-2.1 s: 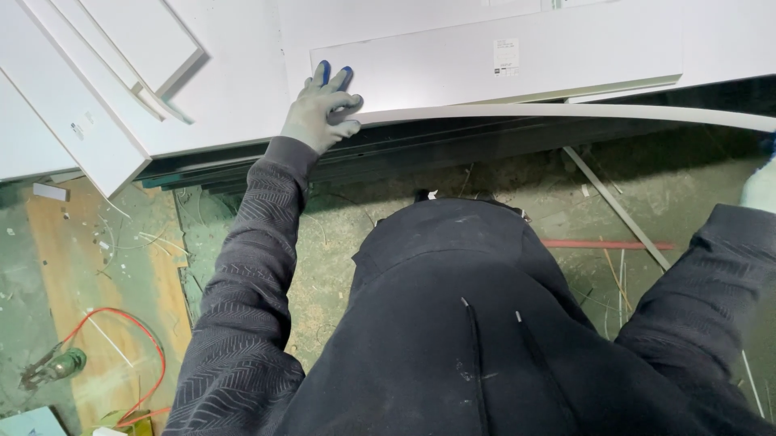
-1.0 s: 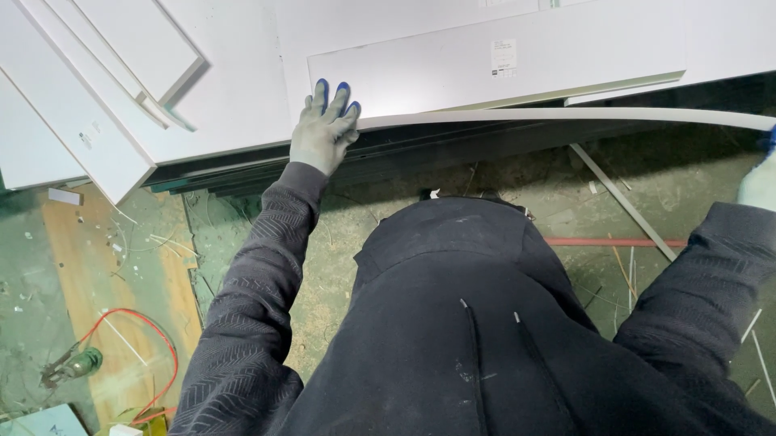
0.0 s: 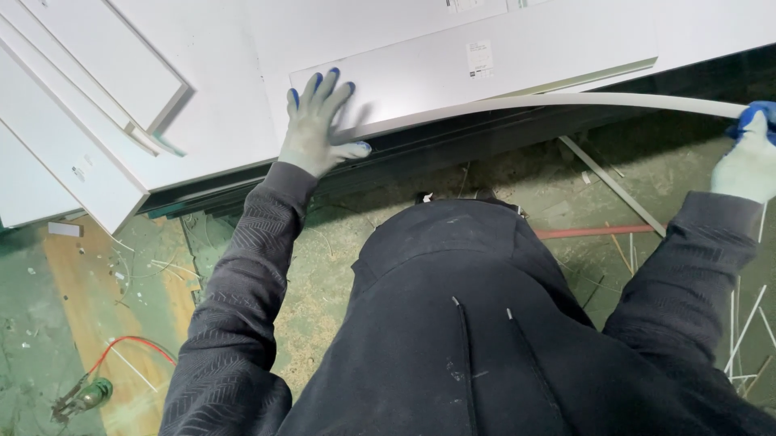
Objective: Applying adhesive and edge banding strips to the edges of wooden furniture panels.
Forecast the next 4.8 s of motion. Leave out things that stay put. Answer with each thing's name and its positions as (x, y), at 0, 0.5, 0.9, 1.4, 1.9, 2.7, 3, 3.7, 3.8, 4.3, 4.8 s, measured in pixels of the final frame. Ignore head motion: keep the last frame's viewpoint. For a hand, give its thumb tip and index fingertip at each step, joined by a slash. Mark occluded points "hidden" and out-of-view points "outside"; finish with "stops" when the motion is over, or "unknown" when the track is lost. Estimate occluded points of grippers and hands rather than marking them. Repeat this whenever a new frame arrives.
left hand: (371, 151)/(353, 91) (373, 136)/(370, 127) (374, 137)/(369, 129) (370, 131)/(372, 90) (390, 129)/(388, 123) (412, 142)/(400, 88) (408, 121)/(409, 115) (407, 122)/(420, 79) (413, 121)/(423, 86) (426, 118)/(427, 110) (431, 118)/(425, 112)
right hand: (760, 107)/(749, 112) (764, 112)/(753, 115) (763, 112)/(747, 128) (757, 102)/(753, 104) (763, 101)/(765, 103) (755, 99)/(759, 102) (752, 102)/(756, 103) stops

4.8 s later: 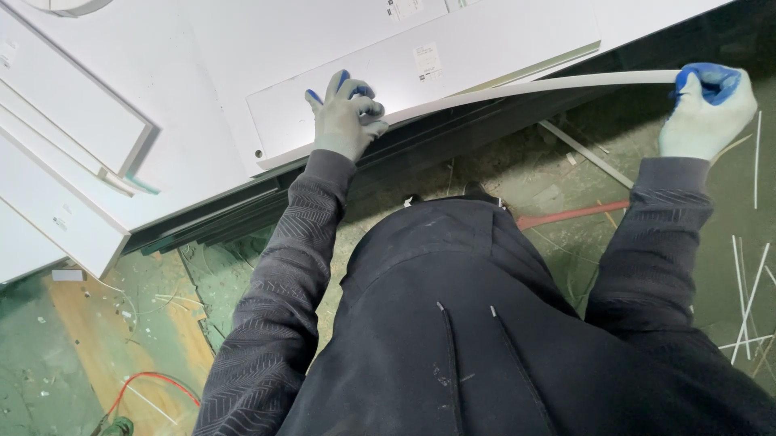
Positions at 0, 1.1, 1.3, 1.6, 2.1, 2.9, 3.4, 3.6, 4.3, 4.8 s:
left hand: (388, 126)/(380, 121) (394, 118)/(395, 118) (395, 118)/(394, 115) (399, 119)/(395, 114) (420, 114)/(413, 109) (419, 115)/(416, 108) (426, 117)/(428, 98) (426, 115)/(427, 106) (403, 135)/(421, 97) (403, 121)/(414, 102)
right hand: (693, 70)/(692, 71) (686, 73)/(686, 72) (684, 72)/(685, 69) (683, 71)/(683, 70) (682, 72)/(683, 69) (680, 64)/(681, 62) (679, 59)/(680, 57) (676, 56)/(678, 54) (674, 51)/(679, 46) (677, 50)/(679, 46)

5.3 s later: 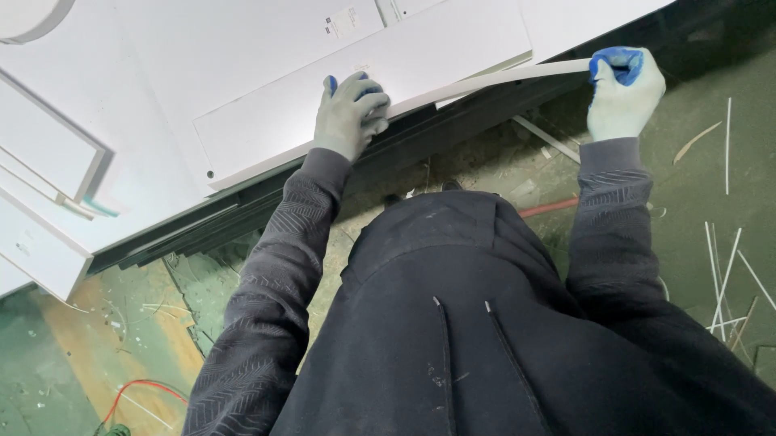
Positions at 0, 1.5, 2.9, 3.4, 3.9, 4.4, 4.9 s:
left hand: (379, 119)/(383, 108) (394, 110)/(396, 100) (449, 104)/(446, 85) (468, 95)/(456, 74) (480, 79)/(485, 67) (495, 85)/(490, 60) (491, 74)/(496, 53)
right hand: (599, 59)/(601, 56) (590, 53)/(593, 51) (582, 45)/(583, 41) stops

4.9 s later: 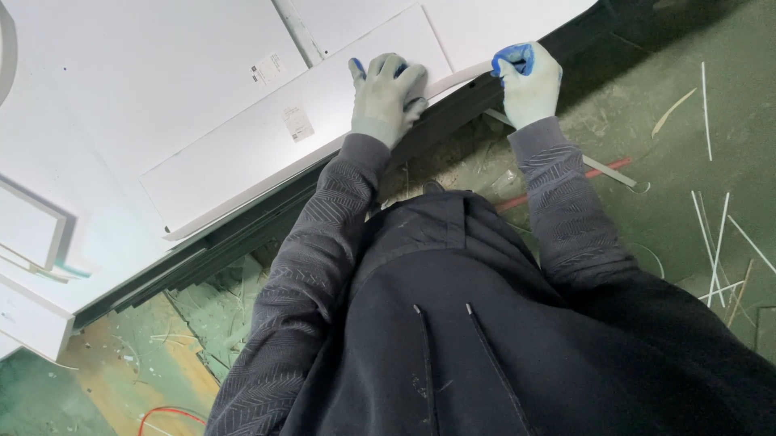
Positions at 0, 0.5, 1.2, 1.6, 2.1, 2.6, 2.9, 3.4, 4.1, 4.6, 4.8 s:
long white edge banding strip: (335, 145) (334, 144) (336, 143) (337, 146) (330, 146) (332, 140) (338, 132) (314, 151) (310, 153) (312, 149) (304, 153)
left hand: (420, 99)/(420, 79) (444, 96)/(419, 79) (443, 86)/(426, 56) (446, 80)/(443, 60) (468, 78)/(446, 29) (295, 209)/(266, 187) (197, 228)/(154, 228) (226, 220)/(204, 191) (203, 229)/(183, 194) (208, 227)/(187, 195) (198, 238)/(185, 198)
right hand: (499, 58)/(501, 56) (497, 55)/(495, 55) (493, 53)/(495, 50) (492, 54)/(502, 48) (492, 46)/(491, 46) (487, 43)/(500, 39) (482, 57)/(518, 38) (471, 60)/outside (415, 102)/(374, 11) (417, 105)/(372, 6) (361, 132)/(320, 46)

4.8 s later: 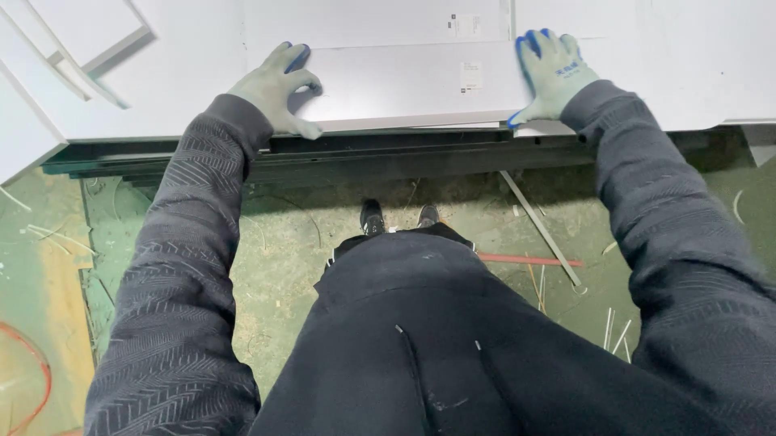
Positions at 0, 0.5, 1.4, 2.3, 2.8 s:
left hand: (313, 139)/(319, 93) (305, 144)/(320, 95) (309, 151)/(320, 100) stops
right hand: (508, 129)/(521, 40) (411, 137)/(396, 45) (362, 146)/(352, 52) (411, 141)/(415, 44) (319, 149)/(312, 54)

